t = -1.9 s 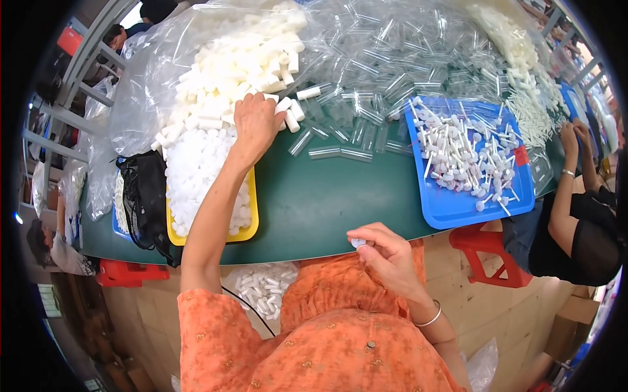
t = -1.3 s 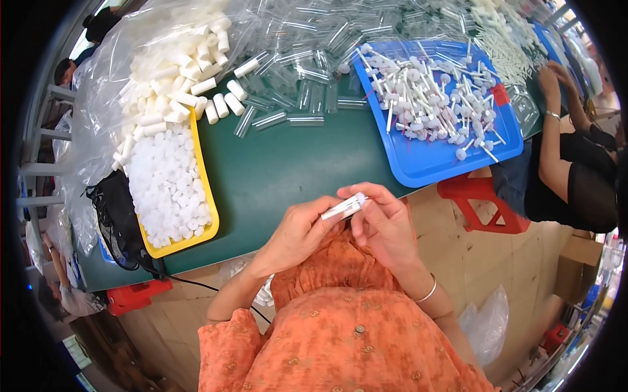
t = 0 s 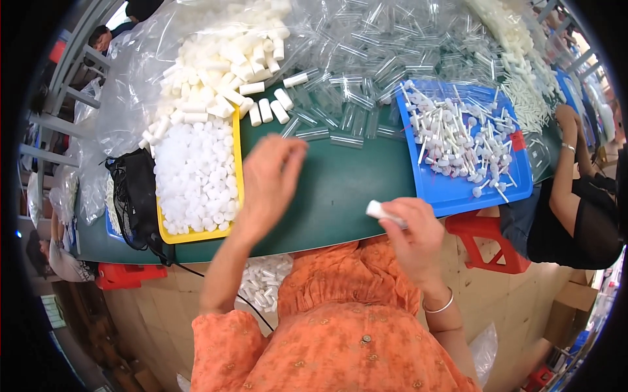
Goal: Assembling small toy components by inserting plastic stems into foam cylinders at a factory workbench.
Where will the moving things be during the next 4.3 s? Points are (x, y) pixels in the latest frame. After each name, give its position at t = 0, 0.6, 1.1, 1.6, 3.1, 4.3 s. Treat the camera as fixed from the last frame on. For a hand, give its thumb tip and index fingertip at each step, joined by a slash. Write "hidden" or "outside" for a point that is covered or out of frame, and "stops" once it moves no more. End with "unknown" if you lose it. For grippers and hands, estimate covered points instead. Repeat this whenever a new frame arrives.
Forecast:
white foam cylinder: (381, 212) (383, 221) (364, 235) (357, 246) (381, 249) (371, 277)
white plastic stem with round cap: (400, 223) (406, 229) (379, 238) (365, 245) (381, 235) (372, 259)
clear plastic tube: (312, 134) (356, 217) (353, 235) (359, 247) (383, 249) (373, 276)
left hand: (308, 161)/(305, 154) (348, 225)/(359, 211) (356, 241)/(364, 227) (351, 245)/(357, 241) (372, 236)/(385, 236) (368, 264)/(379, 265)
right hand: (385, 221)/(385, 208) (389, 230)/(387, 214) (374, 242)/(375, 229) (371, 253)/(373, 246) (387, 244)/(377, 258) (371, 286)/(382, 257)

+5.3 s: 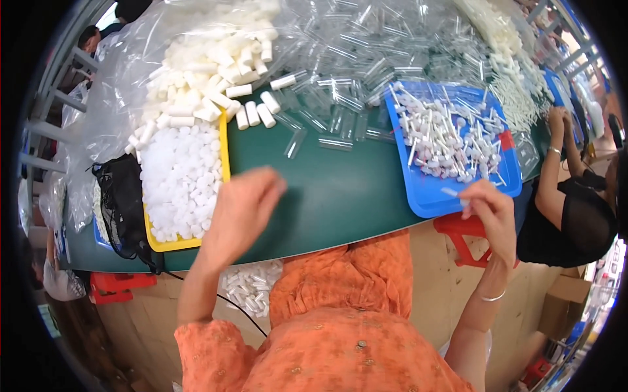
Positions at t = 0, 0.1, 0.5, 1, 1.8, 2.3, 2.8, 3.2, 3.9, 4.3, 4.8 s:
white foam cylinder: hidden hidden hidden (374, 231) (375, 235) (375, 230) (373, 238) (368, 234) (369, 225) (372, 231) (362, 245)
white plastic stem with round cap: (454, 194) (434, 205) (373, 233) (392, 224) (393, 231) (408, 230) (388, 240) (370, 239) hidden hidden (375, 244)
clear plastic tube: (295, 143) (295, 143) (295, 143) (295, 143) (295, 143) (295, 143) (295, 143) (295, 143) (327, 196) (346, 227) (356, 245)
left hand: (276, 184)/(270, 187) (255, 134)/(248, 138) (247, 129)/(235, 129) (364, 233)/(370, 228) (366, 243)/(371, 225) (360, 235)/(368, 223) (369, 243)/(378, 228) (362, 234)/(372, 219) (295, 171)/(291, 156) (343, 234)/(352, 222) (349, 244)/(348, 248)
right hand: (470, 202)/(463, 197) (448, 221)/(447, 207) (388, 240)/(385, 225) (410, 227)/(398, 214) (411, 233)/(401, 220) (422, 228)/(410, 221) (391, 242)/(397, 235) (380, 243)/(386, 232) (378, 231)/(375, 217) (378, 237)/(375, 220) (379, 257)/(380, 242)

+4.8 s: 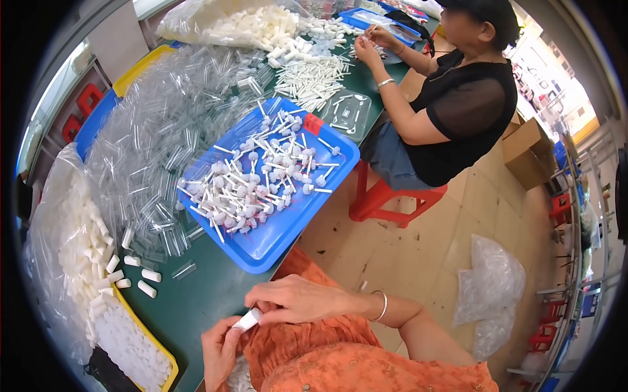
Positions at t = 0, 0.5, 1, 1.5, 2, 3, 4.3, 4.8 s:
white foam cylinder: (247, 320) (258, 333) (276, 313) (278, 311) (278, 311) (277, 328) hidden hidden
white plastic stem with round cap: (257, 313) (262, 330) (270, 303) (270, 299) (266, 302) (269, 315) hidden hidden
clear plastic tube: (242, 324) (256, 335) (274, 313) (277, 310) (276, 310) (275, 327) hidden hidden
white foam cylinder: (151, 275) (151, 275) (151, 275) (151, 275) (151, 275) (151, 275) (151, 275) (203, 292)
left hand: (240, 326)/(246, 327) (257, 332)/(262, 336) (265, 309)/(273, 306) (263, 304)/(275, 295) (260, 305)/(270, 298) (266, 319)/(278, 313) (175, 324)/(175, 320) (203, 300)/(202, 290)
right hand: (261, 323)/(254, 311) (265, 334)/(268, 324) (280, 314)/(271, 314) (279, 298)/(277, 315) (276, 300)/(274, 315) (289, 338)/(270, 309) (316, 192)/(305, 179) (267, 292)/(257, 289)

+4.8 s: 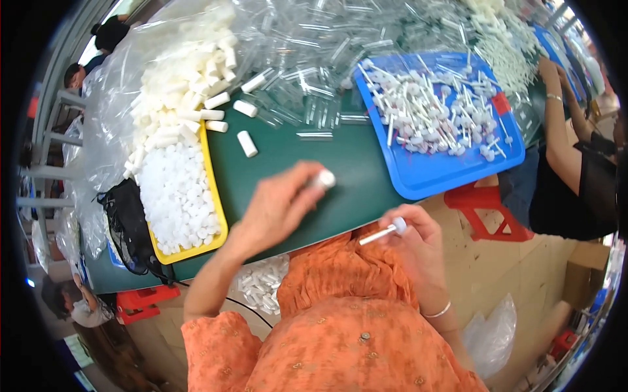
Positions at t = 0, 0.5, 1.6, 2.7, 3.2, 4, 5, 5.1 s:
white foam cylinder: (323, 180) (360, 237) (357, 235) (390, 216) (364, 239) (347, 254) (365, 243) (366, 243)
white plastic stem with round cap: (387, 231) (372, 225) (374, 237) (410, 221) (379, 240) (357, 252) (362, 229) (364, 229)
clear plastic tube: (314, 134) (314, 134) (314, 134) (363, 218) (344, 240) (345, 255) (365, 243) (366, 243)
left hand: (318, 188)/(322, 177) (354, 241)/(358, 227) (349, 240)/(359, 227) (349, 219)/(357, 199) (351, 246)/(357, 230) (351, 259)/(354, 251) (354, 231)/(368, 227) (355, 231)/(369, 228)
right hand: (403, 220)/(393, 211) (392, 225)/(380, 216) (367, 240)/(376, 230) (394, 225)/(395, 209) (370, 243)/(367, 230) (365, 251)/(364, 245) (372, 232)/(360, 252) (373, 232)/(360, 252)

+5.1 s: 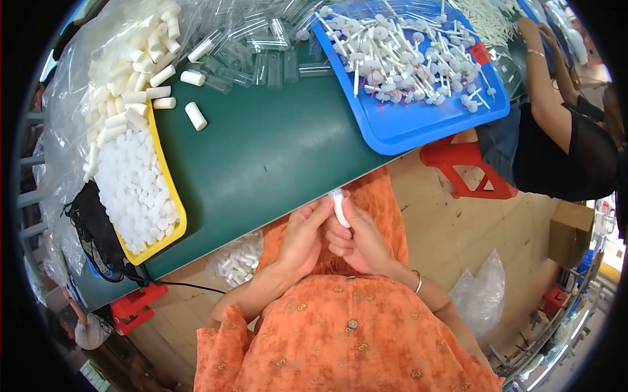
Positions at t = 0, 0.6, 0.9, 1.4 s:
white foam cylinder: (341, 210) (326, 237) (335, 244) (337, 247)
white plastic stem with round cap: (337, 194) (323, 216) (332, 222) (337, 226)
clear plastic tube: (341, 210) (326, 236) (335, 243) (337, 247)
left hand: (327, 197)/(342, 192) (317, 222)/(328, 212) (329, 232)/(342, 223) (329, 238)/(354, 242)
right hand: (348, 197)/(335, 220) (336, 256)/(341, 215) stops

